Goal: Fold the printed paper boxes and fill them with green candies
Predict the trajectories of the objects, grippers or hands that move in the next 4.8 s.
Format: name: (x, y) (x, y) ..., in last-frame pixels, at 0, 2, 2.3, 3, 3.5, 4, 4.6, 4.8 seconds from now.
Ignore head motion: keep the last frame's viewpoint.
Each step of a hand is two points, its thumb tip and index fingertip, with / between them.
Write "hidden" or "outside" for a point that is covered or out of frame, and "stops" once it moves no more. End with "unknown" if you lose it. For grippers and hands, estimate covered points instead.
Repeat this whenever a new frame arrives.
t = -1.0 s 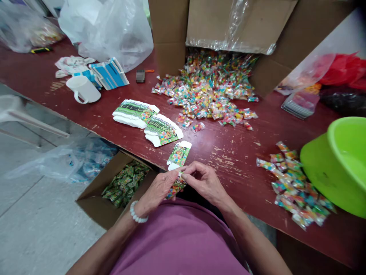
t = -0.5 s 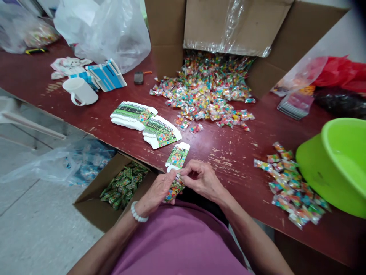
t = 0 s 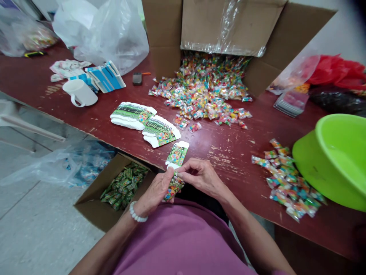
green printed paper box: (173, 187) (160, 208) (166, 177) (174, 177) (172, 179) stops
colorful wrapped candy packet: (196, 127) (196, 126) (190, 132) (183, 162) hidden hidden hidden hidden
left hand: (173, 166)/(178, 192) (154, 212)/(168, 197) (168, 185)/(172, 175) (183, 175)/(184, 164) (173, 162)/(184, 166) (172, 161)/(183, 168) (168, 157)/(183, 165) (172, 160)/(181, 165)
right hand: (179, 174)/(179, 178) (195, 126)/(198, 124) (192, 131)/(193, 134) (188, 159)/(188, 163) (186, 161)/(182, 165) (180, 167)/(175, 168) (174, 166)/(175, 169) (175, 170)/(172, 170)

